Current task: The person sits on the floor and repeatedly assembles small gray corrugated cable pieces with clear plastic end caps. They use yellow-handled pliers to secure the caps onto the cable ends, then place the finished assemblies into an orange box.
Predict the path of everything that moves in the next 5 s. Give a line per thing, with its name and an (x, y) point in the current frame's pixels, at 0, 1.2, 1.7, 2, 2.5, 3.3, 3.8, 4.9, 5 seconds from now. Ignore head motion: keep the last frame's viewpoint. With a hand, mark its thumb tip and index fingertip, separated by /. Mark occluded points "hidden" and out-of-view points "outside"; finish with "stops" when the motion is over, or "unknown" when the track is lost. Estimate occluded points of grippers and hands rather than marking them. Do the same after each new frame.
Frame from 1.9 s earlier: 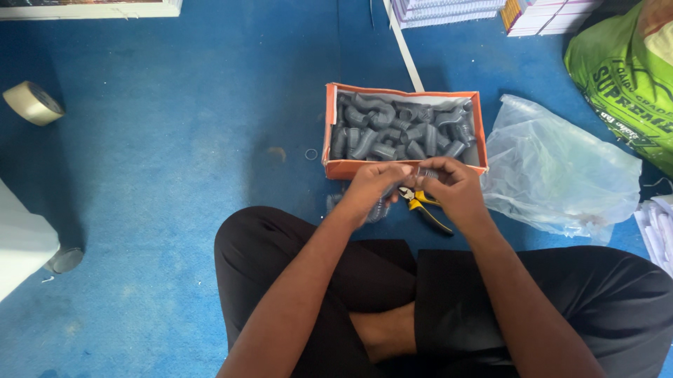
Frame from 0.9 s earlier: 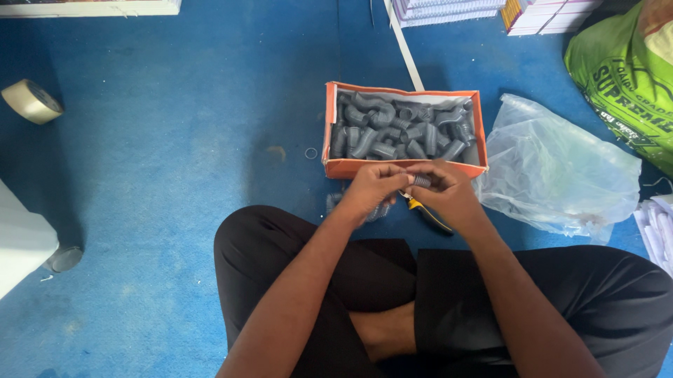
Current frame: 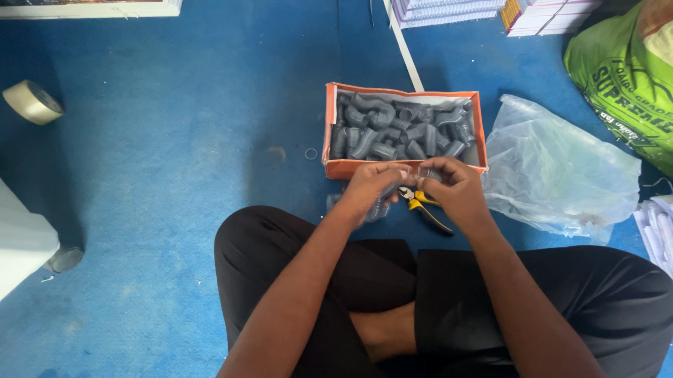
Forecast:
gray corrugated plastic coil: (390, 190) (390, 198) (387, 190) (385, 193) (382, 201) (383, 192) stops
left hand: (403, 172)/(412, 171) (415, 181)/(416, 178) (404, 173)/(410, 170) (403, 174)/(407, 174) (409, 181)/(409, 180) (402, 172)/(408, 169) (404, 175)/(405, 174) (409, 177)/(412, 172) (404, 173)/(409, 169)
right hand: (421, 181)/(420, 167) (413, 187)/(414, 172) (423, 181)/(423, 169) (419, 184)/(417, 168) (407, 194)/(405, 173) (419, 183)/(420, 170) (415, 187)/(415, 170) (419, 183)/(420, 168) (422, 182)/(422, 168)

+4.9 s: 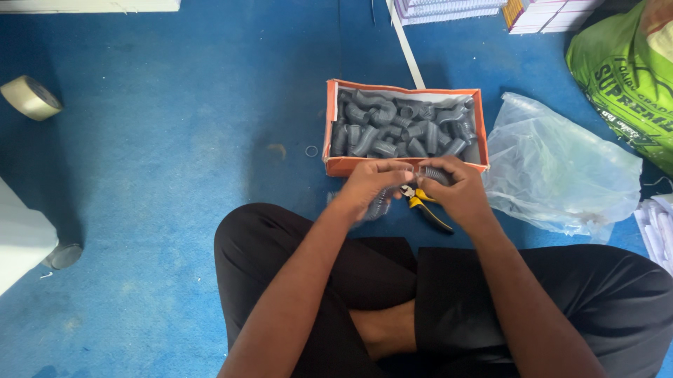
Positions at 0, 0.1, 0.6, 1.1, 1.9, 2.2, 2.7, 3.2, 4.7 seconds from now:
right hand: (420, 181)/(420, 166) (423, 180)/(422, 166) (416, 187)/(416, 168) (409, 194)/(409, 172) (423, 181)/(424, 168) (418, 185)/(418, 169) (412, 193)/(410, 168) stops

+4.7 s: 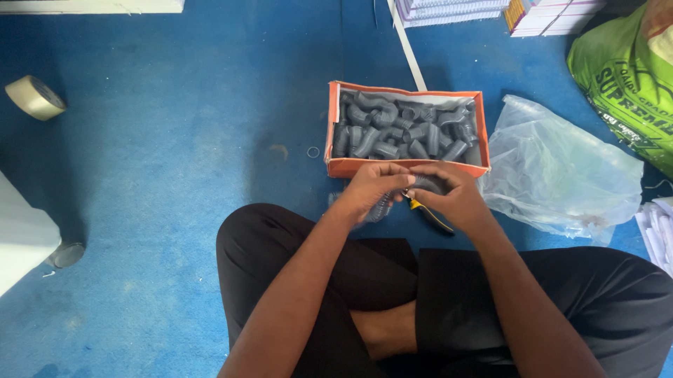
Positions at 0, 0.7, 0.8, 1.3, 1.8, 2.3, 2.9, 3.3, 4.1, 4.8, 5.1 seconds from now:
right hand: (411, 197)/(413, 174) (423, 183)/(423, 171) (424, 184)/(424, 171) (412, 188)/(414, 171) (408, 195)/(409, 174) (412, 192)/(415, 174) (422, 185)/(422, 170) (412, 192)/(416, 171) (411, 198)/(411, 178) (416, 188)/(420, 173) (418, 187)/(422, 170)

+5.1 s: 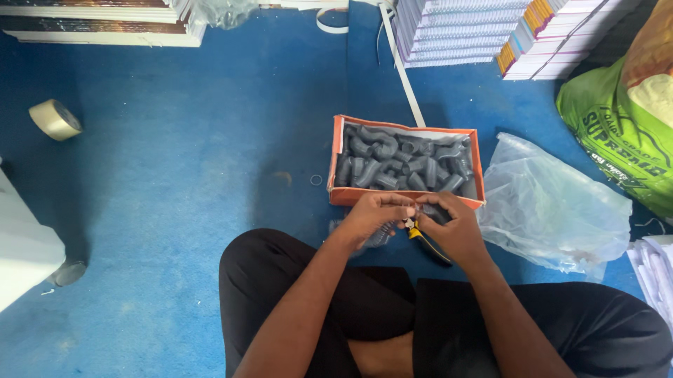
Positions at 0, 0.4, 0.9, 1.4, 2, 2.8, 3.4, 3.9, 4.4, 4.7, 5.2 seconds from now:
right hand: (416, 216)/(420, 200) (421, 214)/(422, 200) (418, 215)/(420, 201) (415, 219)/(418, 202) (412, 227)/(411, 206) (413, 223)/(412, 207) (414, 218)/(417, 205) (416, 216)/(418, 202) (419, 216)/(419, 200) (410, 226)/(409, 207) (406, 233)/(404, 209)

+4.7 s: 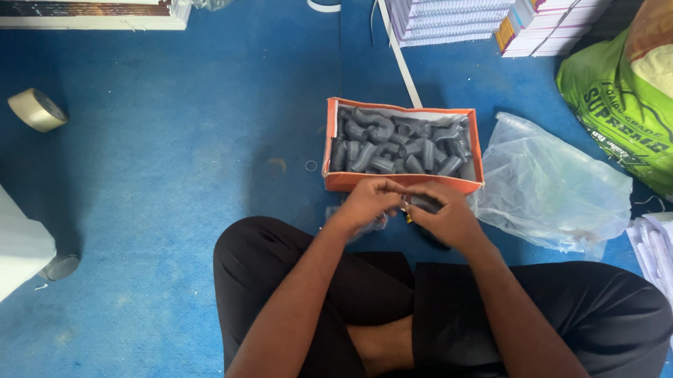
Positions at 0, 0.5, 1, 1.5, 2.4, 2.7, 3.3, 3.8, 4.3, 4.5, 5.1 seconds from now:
gray corrugated plastic coil: (382, 217) (384, 219) (383, 219) (384, 218) (376, 199) (377, 199) (382, 209) (386, 210) (386, 206) (386, 209) (381, 198)
left hand: (402, 199)/(407, 193) (402, 204)/(406, 196) (405, 204)/(408, 197) (411, 200)/(409, 198) (394, 183)/(395, 182) (396, 182)/(405, 180) (404, 189)/(407, 188) (412, 191)/(412, 190) (407, 187)/(412, 182) (410, 191)/(415, 192) (396, 173)/(403, 175)
right hand: (407, 210)/(407, 191) (405, 217)/(401, 193) (407, 213)/(406, 193) (409, 206)/(411, 191) (419, 195)/(418, 174) (417, 195)/(415, 173) (414, 198)/(413, 178) (409, 207)/(407, 185) (417, 198)/(415, 179) (417, 198)/(415, 174) (432, 189)/(437, 191)

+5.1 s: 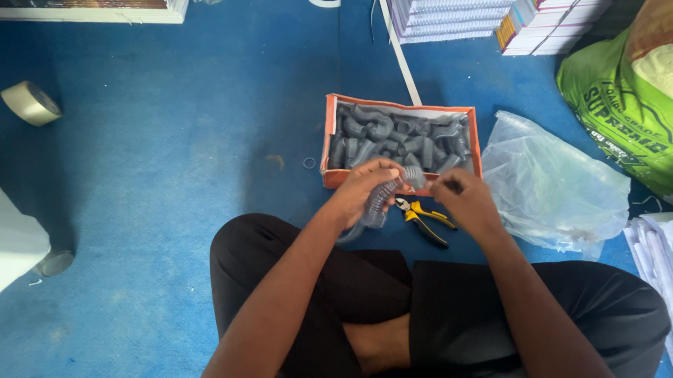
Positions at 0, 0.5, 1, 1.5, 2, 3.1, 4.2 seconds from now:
gray corrugated plastic coil: (380, 196) (377, 194) (376, 195) (373, 192) (366, 195) (368, 202) (367, 206)
yellow-handled pliers: (413, 211) (413, 211) (414, 211) (404, 198) (416, 180) (417, 175) (413, 179)
left hand: (394, 171)/(402, 173) (391, 167)/(399, 168) (395, 167)/(400, 164) (383, 158)/(394, 160) (380, 157)/(387, 155) (386, 164)/(391, 155) (388, 167)/(394, 160)
right hand: (431, 188)/(435, 189) (420, 244)/(426, 227) (423, 240)/(428, 221) (408, 213)/(409, 213) (419, 197)/(424, 187) (425, 195)/(432, 180) (421, 200)/(428, 187)

